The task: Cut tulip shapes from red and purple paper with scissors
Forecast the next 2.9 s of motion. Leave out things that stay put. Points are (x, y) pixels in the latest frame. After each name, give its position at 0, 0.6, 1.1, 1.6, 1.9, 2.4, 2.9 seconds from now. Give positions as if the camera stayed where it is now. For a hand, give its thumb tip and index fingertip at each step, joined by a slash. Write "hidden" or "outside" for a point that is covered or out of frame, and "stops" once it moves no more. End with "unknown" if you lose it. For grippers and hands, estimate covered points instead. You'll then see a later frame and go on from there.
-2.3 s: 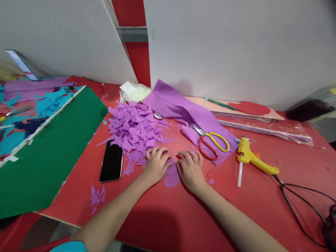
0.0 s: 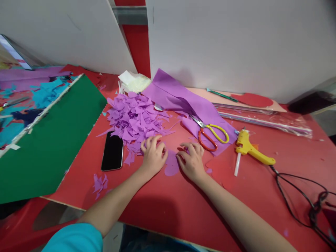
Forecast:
left hand: (166, 150)/(165, 151) (175, 153)/(175, 153) (175, 153)/(175, 154) (174, 153)/(174, 154) (175, 154)/(174, 154) (168, 147)/(167, 147) (163, 145)/(162, 150)

